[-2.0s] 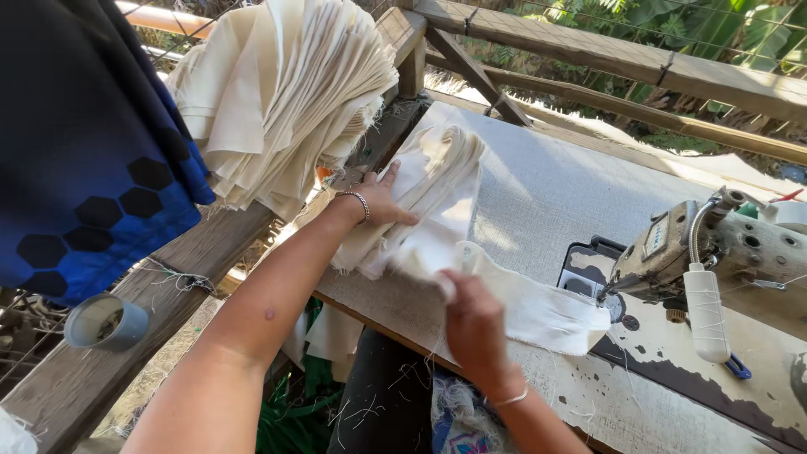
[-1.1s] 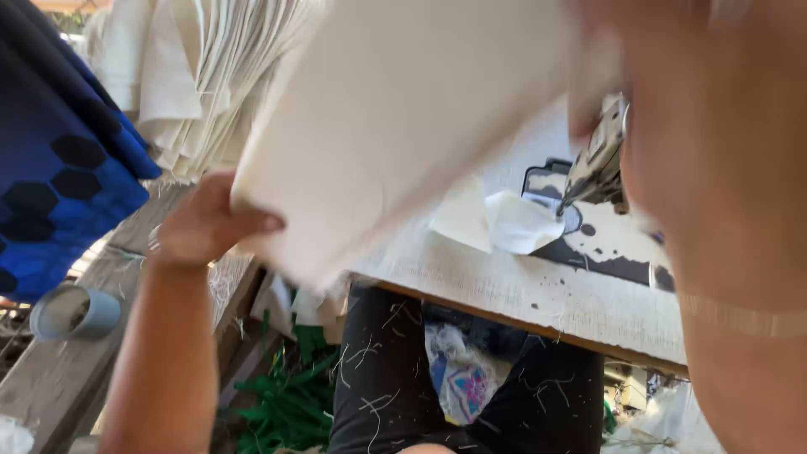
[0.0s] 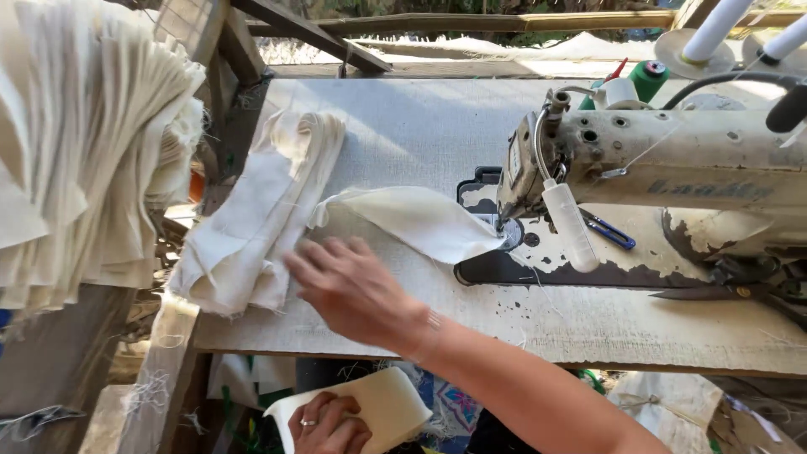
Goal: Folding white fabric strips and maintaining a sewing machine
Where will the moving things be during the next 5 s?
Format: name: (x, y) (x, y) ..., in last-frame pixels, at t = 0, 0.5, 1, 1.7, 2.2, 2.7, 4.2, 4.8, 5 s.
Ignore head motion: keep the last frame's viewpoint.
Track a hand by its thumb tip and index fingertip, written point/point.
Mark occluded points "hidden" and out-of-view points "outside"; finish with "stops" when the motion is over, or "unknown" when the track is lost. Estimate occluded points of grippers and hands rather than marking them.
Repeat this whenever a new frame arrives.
bundle of white fabric strips: (366, 406) (374, 401) (383, 422) (371, 417) (377, 341) (372, 300) (379, 297) stops
left hand: (371, 429)/(363, 432) (383, 409)/(371, 375) (378, 434)/(378, 396) (342, 434)/(314, 403) (278, 354)/(269, 346) (504, 346)/(475, 332) (475, 335)/(472, 333) (453, 312)/(456, 313) (454, 314)/(472, 322)
right hand: (308, 279)/(294, 249) (478, 339)/(496, 290) (408, 376)/(401, 390) (389, 405)/(393, 371) (548, 329)/(490, 338) (520, 331)/(514, 323) (490, 333)/(490, 321) (492, 341)/(476, 322) (491, 341)/(480, 323)

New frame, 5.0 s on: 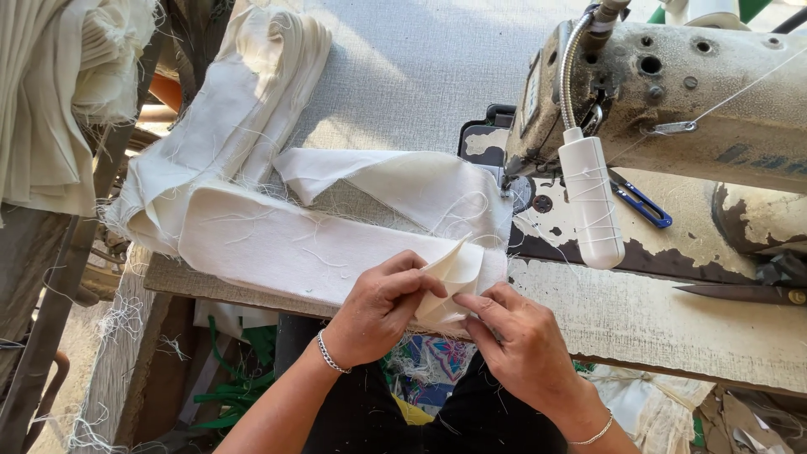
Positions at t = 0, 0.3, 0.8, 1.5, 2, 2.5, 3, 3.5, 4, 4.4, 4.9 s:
bundle of white fabric strips: (338, 257) (336, 258) (337, 258) (339, 255) (339, 256) (342, 255) (340, 256) (341, 255) (324, 252) stops
left hand: (424, 284)/(445, 296) (442, 306)/(451, 304) (451, 325)/(453, 309) (440, 296)/(418, 295) (449, 310)/(445, 310) (452, 319)/(431, 309) (446, 308)/(430, 302) (423, 290)/(416, 290) (444, 299)/(440, 295) (436, 289)/(428, 286) (437, 292)/(432, 275)
right hand: (467, 316)/(456, 295) (464, 315)/(458, 302) (464, 312)/(459, 299) (466, 313)/(467, 297) (464, 310)/(467, 299) (466, 310)/(474, 294) (462, 312)/(475, 294) (469, 309)/(460, 289) (461, 309)/(458, 298) (460, 307)/(463, 303) (456, 303)/(453, 292)

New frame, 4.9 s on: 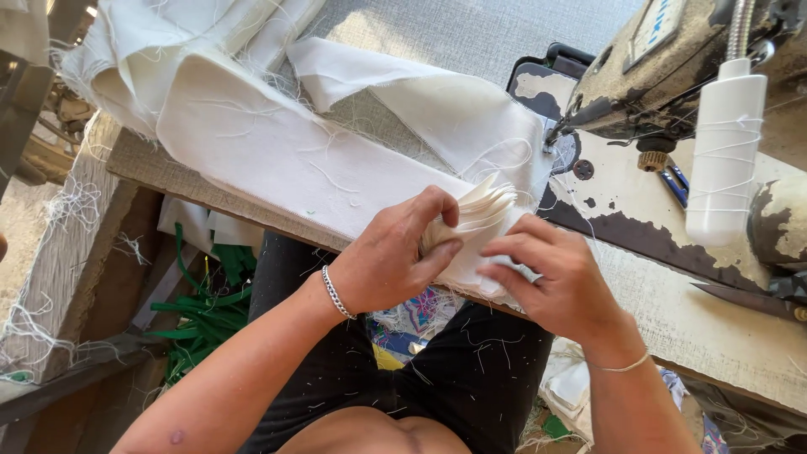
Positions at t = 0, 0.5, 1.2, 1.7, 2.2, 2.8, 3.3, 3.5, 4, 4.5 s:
left hand: (456, 243)/(457, 223) (456, 253)/(475, 202) (453, 249)/(469, 204) (459, 260)/(468, 202) (461, 258)/(479, 202) (456, 253)/(482, 198) (456, 257)/(478, 197) (457, 243)/(472, 194) (452, 248)/(466, 201) (450, 253)/(471, 200)
right hand: (475, 259)/(476, 246) (477, 238)/(483, 235) (476, 245)/(484, 236) (469, 242)/(477, 239) (467, 242)/(474, 242) (478, 240)/(484, 242) (474, 243)/(480, 242) (470, 266)/(479, 260) (465, 269)/(471, 255) (473, 259)/(480, 253)

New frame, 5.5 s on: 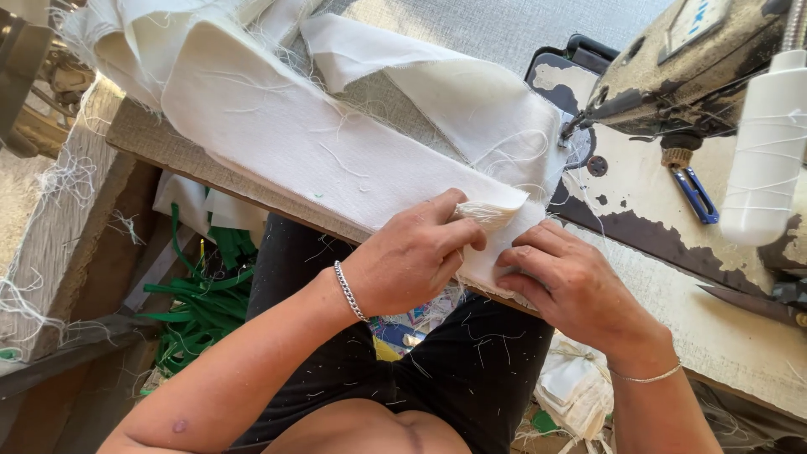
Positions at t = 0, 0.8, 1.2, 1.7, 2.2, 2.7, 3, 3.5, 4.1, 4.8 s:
left hand: (458, 241)/(474, 248) (460, 244)/(481, 248) (455, 257)/(481, 255) (473, 237)/(484, 229) (475, 275)/(482, 252) (466, 239)/(474, 237) (483, 275)/(484, 250) (464, 241)/(483, 239) (465, 244)/(483, 237) (446, 265)/(440, 216)
right hand: (488, 272)/(493, 262) (503, 264)/(501, 270) (503, 263)/(507, 273) (517, 268)/(525, 272) (512, 263)/(518, 268) (509, 265)/(513, 277) (515, 254)/(509, 257) (512, 267)/(512, 267) (520, 245)/(519, 247) (489, 256)/(493, 237)

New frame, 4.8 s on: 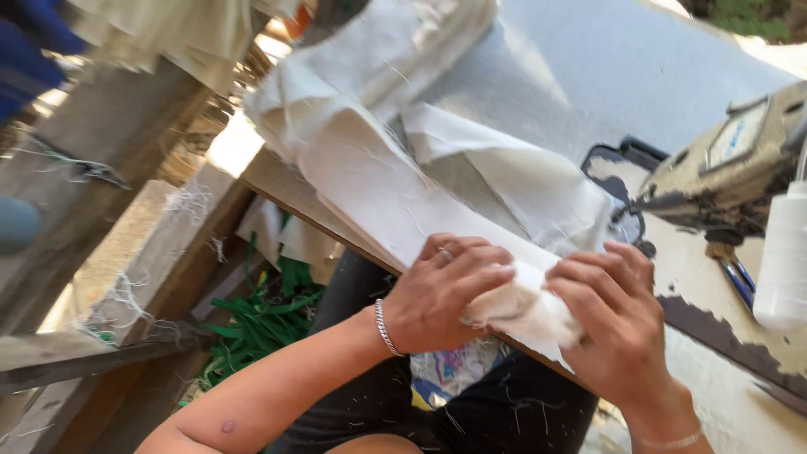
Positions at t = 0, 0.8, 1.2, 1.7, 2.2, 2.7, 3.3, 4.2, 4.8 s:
bundle of white fabric strips: (416, 217) (355, 331) stops
bundle of white fabric strips: hidden hidden hidden (301, 67) (306, 51) (320, 51) (330, 54) (335, 57) (337, 60)
left hand: (501, 313)/(503, 268) (298, 245)/(302, 228) (303, 120)/(305, 98) (266, 156)/(285, 147) (328, 190)/(323, 162) (328, 172)/(313, 167) (330, 161)/(318, 168) (323, 156)/(316, 165) (321, 164)/(319, 164)
right hand: (544, 307)/(549, 291) (480, 299)/(490, 289) (311, 205)/(320, 139) (312, 167)/(313, 159) (332, 148)/(327, 142) (335, 180)/(340, 174) (330, 176)/(336, 158) (337, 188)/(346, 179) (340, 191)/(349, 183)

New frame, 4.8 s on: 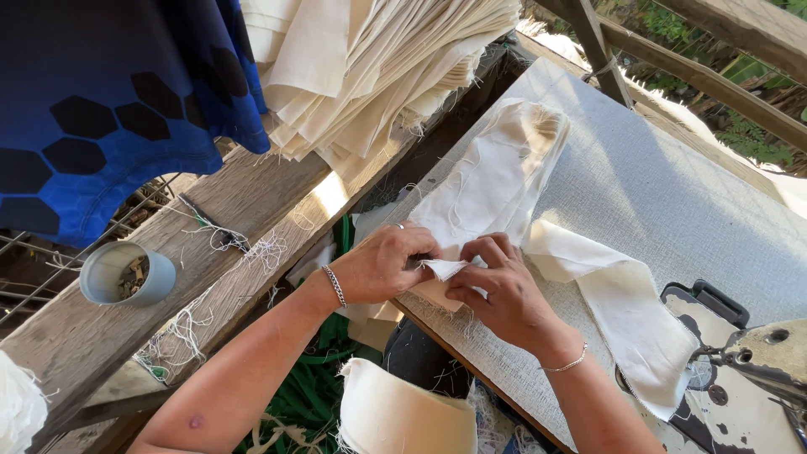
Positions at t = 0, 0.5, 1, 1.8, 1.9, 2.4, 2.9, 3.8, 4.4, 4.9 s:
bundle of white fabric strips: (482, 190) (485, 188) (500, 206) (411, 452) (410, 444) (413, 425) (411, 415) (426, 412) stops
thick stack of white fabric strips: (518, 192) (518, 192) (518, 192) (518, 192) (518, 192) (518, 192) (518, 192) (518, 192) (499, 193) (513, 174)
single white fabric strip: (623, 300) (623, 300) (623, 300) (623, 300) (623, 300) (623, 300) (621, 316) (557, 308) (579, 323) (569, 316)
left hand: (437, 267)/(434, 265) (449, 292)/(440, 265) (505, 247)/(497, 194) (374, 418)/(361, 407) (374, 411)/(360, 389) (371, 413)/(387, 379) (589, 277)/(626, 250) (507, 226)/(504, 216) (495, 212)/(481, 204) (492, 217)/(487, 182)
right hand: (445, 291)/(455, 285) (450, 266)/(461, 267) (522, 213)/(516, 206) outside outside/(483, 443) (459, 443)/(463, 429) (462, 450)/(483, 407) (590, 435)/(625, 387) (516, 316)/(520, 276) (490, 339)/(502, 276)

